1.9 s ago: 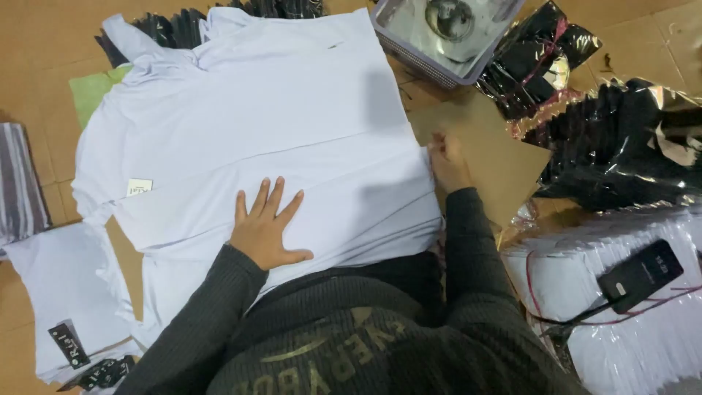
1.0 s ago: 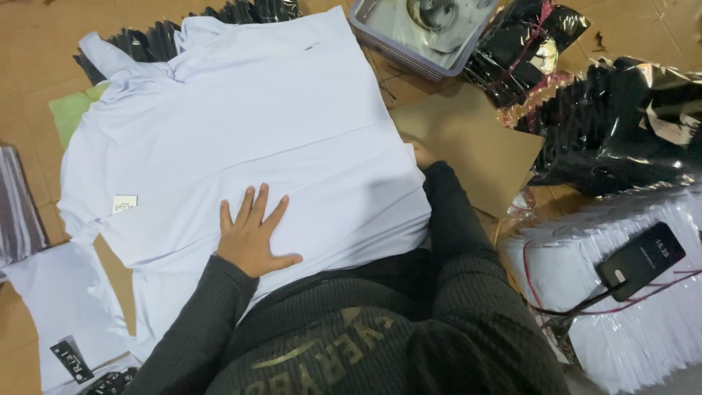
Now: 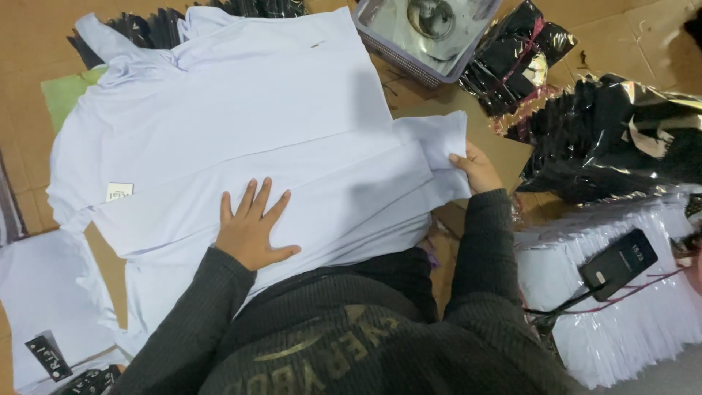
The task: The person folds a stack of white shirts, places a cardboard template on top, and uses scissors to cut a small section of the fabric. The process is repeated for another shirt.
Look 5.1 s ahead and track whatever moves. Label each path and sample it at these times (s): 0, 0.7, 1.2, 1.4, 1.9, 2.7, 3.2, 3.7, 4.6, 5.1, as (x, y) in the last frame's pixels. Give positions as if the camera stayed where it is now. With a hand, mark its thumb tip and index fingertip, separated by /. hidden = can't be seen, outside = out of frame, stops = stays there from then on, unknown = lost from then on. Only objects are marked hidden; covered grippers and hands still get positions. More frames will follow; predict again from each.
white long-sleeved shirt: (269, 200) (255, 201) (266, 194) (255, 212) (212, 218) (188, 244) (192, 241) (198, 246) (189, 250) (184, 225)
left hand: (300, 249)/(288, 195) (302, 255)/(288, 196) (298, 239)/(285, 194) (327, 219)/(318, 179) (219, 218)/(221, 192) (114, 285)/(85, 257) (161, 241)/(136, 214) (150, 244)/(117, 220) (88, 270)/(39, 249) (181, 267)/(190, 245)
right hand: (447, 157)/(446, 135) (358, 182)/(359, 146) (403, 171)/(419, 172) (378, 181)/(391, 161) (337, 217)/(315, 185) (225, 260)/(217, 208) (230, 251)/(224, 199) (256, 220)/(255, 171) (250, 236)/(254, 211) (276, 237)/(262, 216)

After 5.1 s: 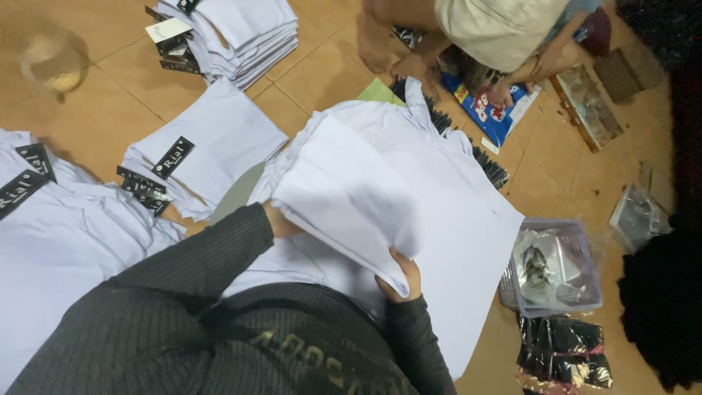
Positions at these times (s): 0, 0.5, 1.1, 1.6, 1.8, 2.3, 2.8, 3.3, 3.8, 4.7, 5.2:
white long-sleeved shirt: (349, 200) (349, 212) (347, 219) (337, 218) (323, 164) (213, 138) (208, 140) stops
left hand: (319, 215)/(330, 210) (292, 149)/(304, 139) (316, 185)/(299, 135) (306, 188)/(309, 176) (280, 158)/(278, 144) (183, 157)/(169, 159) (190, 159)/(176, 160) (180, 164)/(166, 160) (208, 165)/(181, 145) (402, 152)/(404, 130) (394, 162)/(406, 141)
right hand: (377, 267)/(387, 248) (398, 255)/(396, 239) (393, 253)/(400, 231) (391, 248)/(384, 242) (415, 240)/(386, 228) (411, 240)/(382, 226) (405, 239)/(379, 226) (403, 238)/(378, 225) (401, 240)/(376, 227) (481, 223)/(495, 216) (474, 231)/(495, 226)

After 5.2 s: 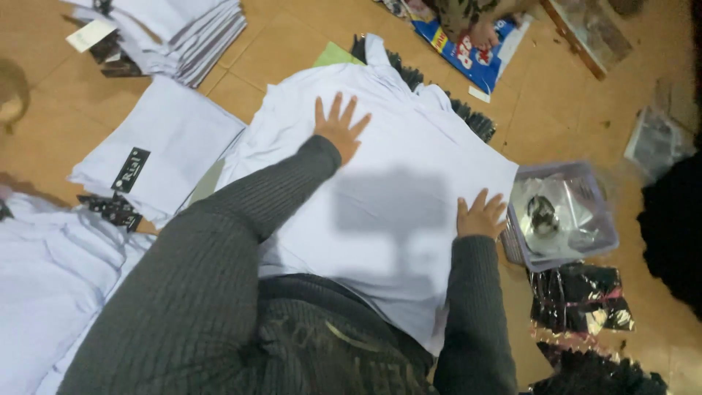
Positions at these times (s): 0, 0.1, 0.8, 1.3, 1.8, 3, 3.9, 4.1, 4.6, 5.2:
white long-sleeved shirt: (362, 192) (362, 192) (362, 192) (352, 196) (353, 203) (339, 210) (351, 238) (347, 243) (346, 237) (341, 238)
brown cardboard template: (516, 313) (516, 313) (516, 313) (516, 313) (510, 323) (395, 225) (340, 163) (336, 171) (380, 169) (380, 169)
left hand: (359, 141)/(369, 116) (354, 182)/(361, 150) (284, 191)/(262, 156) (246, 183)/(229, 182) (238, 186)/(230, 183) (237, 222)/(228, 220) (232, 247)/(233, 239) (236, 244)/(236, 241) (233, 254)/(231, 247) (217, 279)/(206, 289)
right hand: (462, 199)/(486, 190) (451, 222)/(477, 215) (467, 307)/(469, 317) (462, 322)/(461, 323) (468, 330)/(475, 340) (424, 263)/(459, 251) (380, 215)/(391, 198) (377, 219)/(402, 198) (350, 240)/(353, 220) (334, 286)/(320, 267)

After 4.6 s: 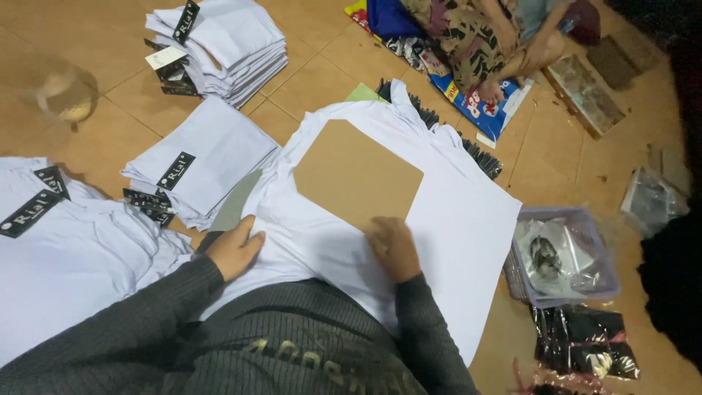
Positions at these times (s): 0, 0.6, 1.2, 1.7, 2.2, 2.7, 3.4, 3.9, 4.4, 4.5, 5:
white long-sleeved shirt: (362, 241) (358, 241) (355, 245) (373, 226) (367, 223) (391, 219) (376, 218) (378, 224) (365, 245) (363, 245) (362, 225)
left hand: (264, 237)/(261, 232) (252, 252)/(237, 265) (219, 245)/(219, 252) (356, 128)/(350, 104) (342, 168)/(328, 158) (341, 136)/(331, 134) (319, 211)/(345, 193) (319, 206)/(341, 197) (296, 257)/(319, 232) (306, 245)/(324, 222) (331, 188)/(336, 167)
right hand: (370, 237)/(374, 219) (351, 281)/(339, 261) (480, 367)/(474, 343) (484, 312)/(481, 313) (504, 318)/(501, 315) (538, 295)/(534, 293) (460, 328)/(478, 311) (496, 331)/(498, 307) (476, 365)/(484, 343) (486, 339)/(498, 330) (402, 207)/(401, 201)

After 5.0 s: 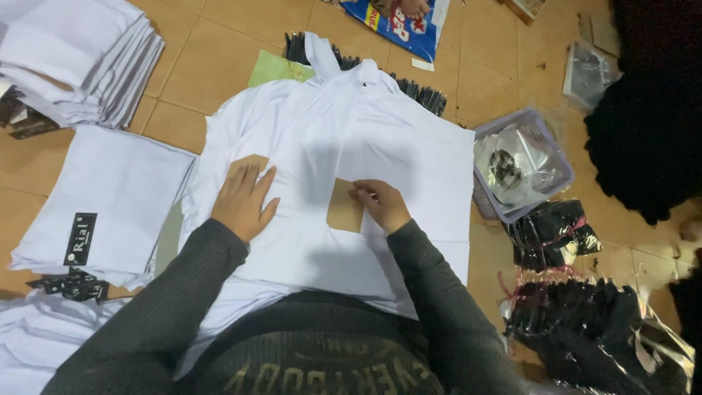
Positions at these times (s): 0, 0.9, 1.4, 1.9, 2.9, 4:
white long-sleeved shirt: (324, 225) (309, 203) (331, 211) (338, 211) (335, 215) (338, 206)
left hand: (275, 198)/(271, 170) (262, 190)/(263, 168) (251, 188)/(265, 178) (247, 192)/(262, 191) (267, 199)/(261, 190) (267, 197)/(267, 192)
right hand: (359, 191)/(355, 183) (445, 26)/(453, 14) (518, 78)/(525, 71) (483, 233)/(484, 230) (461, 229)/(469, 233) (514, 164)/(520, 160)

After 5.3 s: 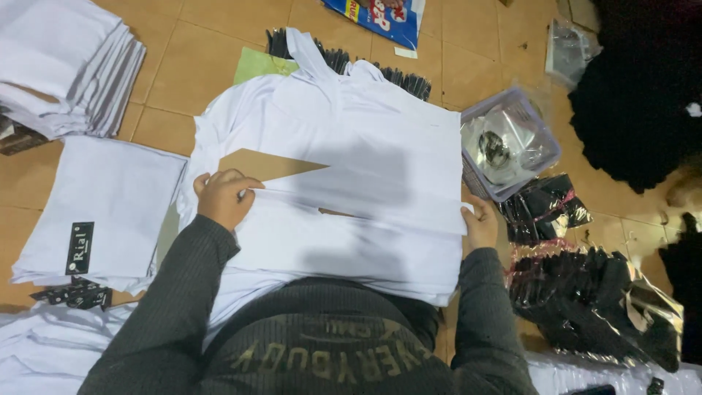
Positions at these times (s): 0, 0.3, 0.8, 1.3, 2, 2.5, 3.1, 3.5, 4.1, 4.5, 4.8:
white long-sleeved shirt: (327, 203) (329, 203) (335, 197) (343, 195) (342, 194) (338, 187) (348, 189) (351, 188) (329, 194) stops
left hand: (251, 191)/(259, 189) (256, 196)/(263, 196) (269, 199)/(266, 192) (301, 174)/(296, 155) (292, 165)/(292, 154) (234, 102)/(244, 95) (287, 93)/(264, 90) (269, 115)/(268, 114) (245, 199)/(242, 200) (237, 202)/(235, 208) (238, 199)/(234, 211)
right hand: (464, 207)/(472, 198) (467, 197)/(486, 192) (345, 166)/(346, 161) (351, 159)/(353, 158) (343, 163)/(339, 163) (348, 163)/(337, 160) (346, 165)/(339, 165) (343, 163)/(362, 130) (394, 194)/(394, 180) (510, 226)/(512, 226) (475, 263)/(478, 252)

